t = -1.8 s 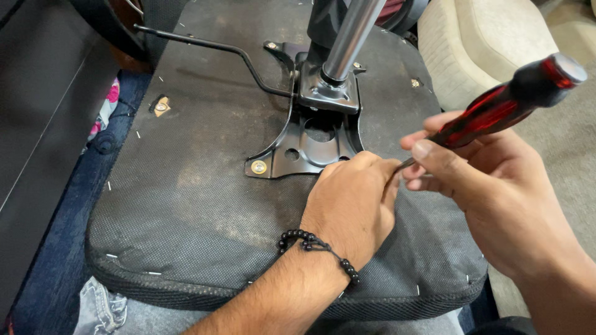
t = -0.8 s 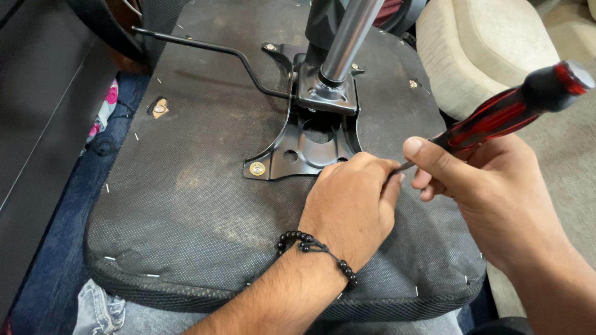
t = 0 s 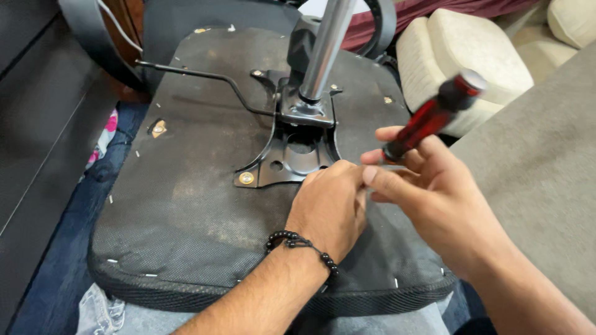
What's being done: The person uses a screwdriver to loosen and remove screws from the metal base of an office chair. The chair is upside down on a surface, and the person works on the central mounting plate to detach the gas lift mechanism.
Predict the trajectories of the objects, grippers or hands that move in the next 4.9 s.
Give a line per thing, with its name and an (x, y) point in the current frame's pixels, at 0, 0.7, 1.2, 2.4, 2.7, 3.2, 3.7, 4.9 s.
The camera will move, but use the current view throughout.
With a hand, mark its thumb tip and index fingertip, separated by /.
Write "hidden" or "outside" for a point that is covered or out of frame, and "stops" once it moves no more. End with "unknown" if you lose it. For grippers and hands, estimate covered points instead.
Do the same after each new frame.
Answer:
red and black screwdriver: (424, 121) (464, 161) (364, 196) (304, 206) (342, 202) (321, 249) (330, 236) (300, 226)
left hand: (360, 187)/(366, 180) (367, 185)/(371, 176) (296, 182)/(276, 157) (282, 187)/(283, 152) (288, 187)/(286, 173) (292, 188)/(284, 182) (297, 183)/(283, 182) (298, 173)/(279, 163)
right hand: (380, 173)/(381, 142) (393, 151)/(385, 156) (354, 207)/(360, 180) (287, 242)/(301, 187) (359, 187)/(361, 233) (304, 266)/(329, 246) (337, 223)/(335, 259) (315, 220)/(303, 234)

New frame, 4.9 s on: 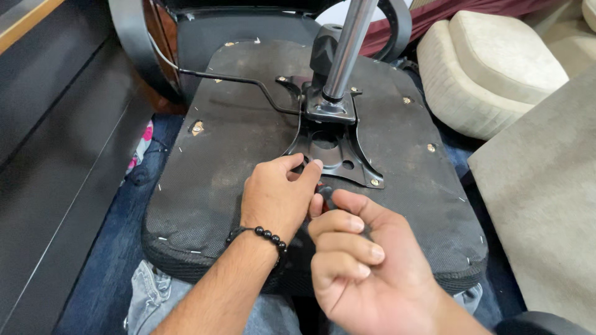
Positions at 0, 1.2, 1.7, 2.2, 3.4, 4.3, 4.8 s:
red and black screwdriver: (325, 195) (331, 201) (336, 220) (338, 201) (348, 211) (343, 192) (331, 188)
left hand: (320, 158)/(302, 152) (313, 157)/(303, 175) (310, 158)/(309, 184) (310, 157)/(311, 190) (316, 154)/(313, 184) (308, 155)/(313, 187) (308, 153)/(314, 188)
right hand: (337, 191)/(328, 200) (333, 180)/(326, 190) (328, 195)/(323, 218) (338, 184)/(328, 190) (344, 185)/(319, 209) (348, 178)/(324, 186) (319, 185)/(329, 200)

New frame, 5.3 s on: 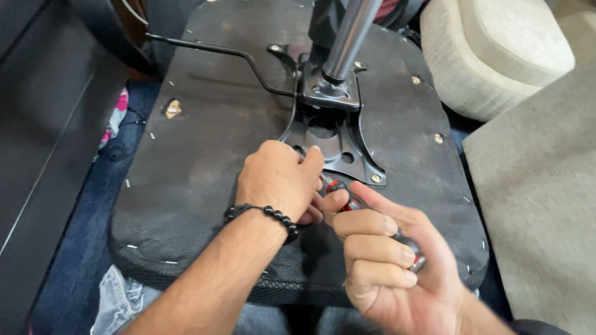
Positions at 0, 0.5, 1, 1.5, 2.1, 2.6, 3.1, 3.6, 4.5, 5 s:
red and black screwdriver: (352, 205) (356, 234) (358, 217) (353, 231) (359, 240) (359, 229) (365, 224) (330, 187) (341, 201) (364, 211)
left hand: (315, 150)/(317, 189) (313, 151)/(317, 194) (319, 150)/(314, 192) (313, 152)/(318, 194) (319, 151)/(311, 184) (317, 148)/(317, 189) (320, 153)/(325, 196) (315, 157)/(317, 193) (324, 150)/(311, 179) (332, 154)/(323, 199)
right hand: (358, 183)/(349, 192) (342, 203)/(344, 242) (352, 190)/(338, 206) (336, 183)/(318, 226) (338, 199)/(327, 226) (350, 197)/(324, 224) (357, 190)/(334, 218) (322, 187)/(335, 223) (324, 197)/(337, 244) (373, 195)/(354, 210)

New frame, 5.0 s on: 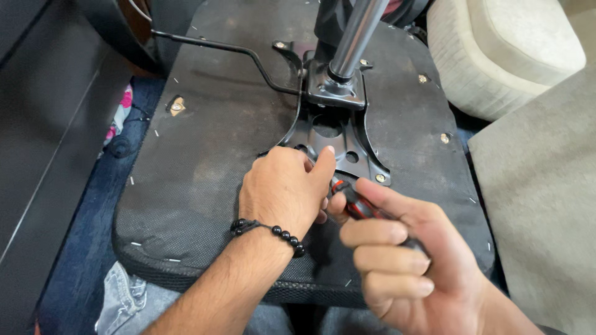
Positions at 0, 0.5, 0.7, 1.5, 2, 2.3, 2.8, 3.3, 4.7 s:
red and black screwdriver: (363, 208) (345, 197) (342, 204) (357, 217) (339, 202) (364, 203) (347, 210) (364, 207) (368, 207)
left hand: (331, 150)/(322, 196) (301, 160)/(294, 128) (313, 186)/(312, 151) (308, 168)/(310, 147) (309, 169)/(311, 151) (309, 169)/(312, 147) (306, 170)/(311, 152) (310, 167)/(310, 148) (319, 173)/(318, 153)
right hand: (372, 192)/(353, 207) (333, 207)/(359, 222) (316, 206)/(342, 223) (352, 174)/(316, 212) (316, 209)/(336, 221) (366, 179)/(341, 197) (319, 218)/(344, 238) (365, 189)/(338, 209) (374, 180)/(333, 203)

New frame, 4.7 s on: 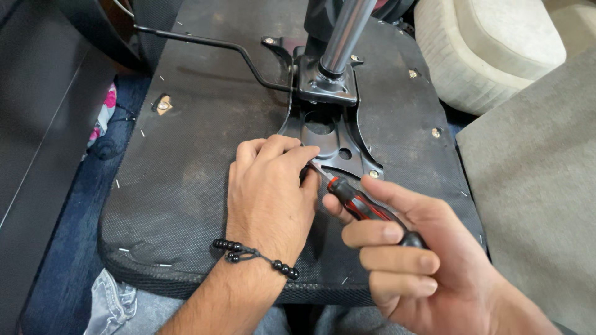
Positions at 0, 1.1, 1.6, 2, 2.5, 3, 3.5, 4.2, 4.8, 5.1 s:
red and black screwdriver: (365, 208) (368, 219) (351, 199) (366, 212) (366, 214) (343, 194) (361, 204) (351, 206) (362, 198) (348, 200)
right hand: (372, 180)/(330, 204) (370, 186)/(355, 226) (335, 208)/(343, 219) (366, 187)/(335, 208) (360, 175)/(333, 219) (352, 195)/(341, 220) (371, 196)/(357, 202) (328, 215)/(344, 204) (372, 179)/(337, 188) (333, 208)/(338, 217)

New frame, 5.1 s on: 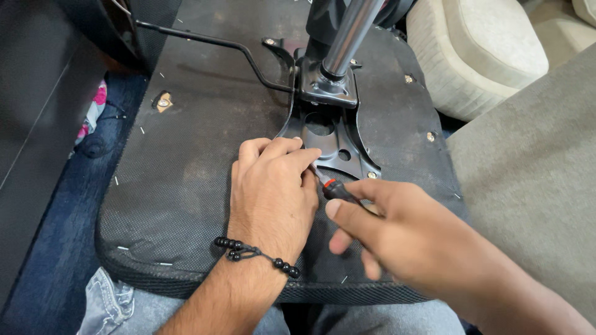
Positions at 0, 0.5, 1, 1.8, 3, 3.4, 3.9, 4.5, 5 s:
red and black screwdriver: (350, 200) (361, 195) (357, 205) (370, 215) (358, 224) (357, 224) (379, 202) (360, 201) (383, 203)
right hand: (336, 208)/(340, 217) (360, 167)/(327, 185) (319, 206)/(339, 186) (359, 188)/(356, 209) (356, 191)/(341, 226) (345, 246)/(355, 215) (393, 182)/(350, 202) (364, 215)/(365, 228) (384, 176)/(337, 197)

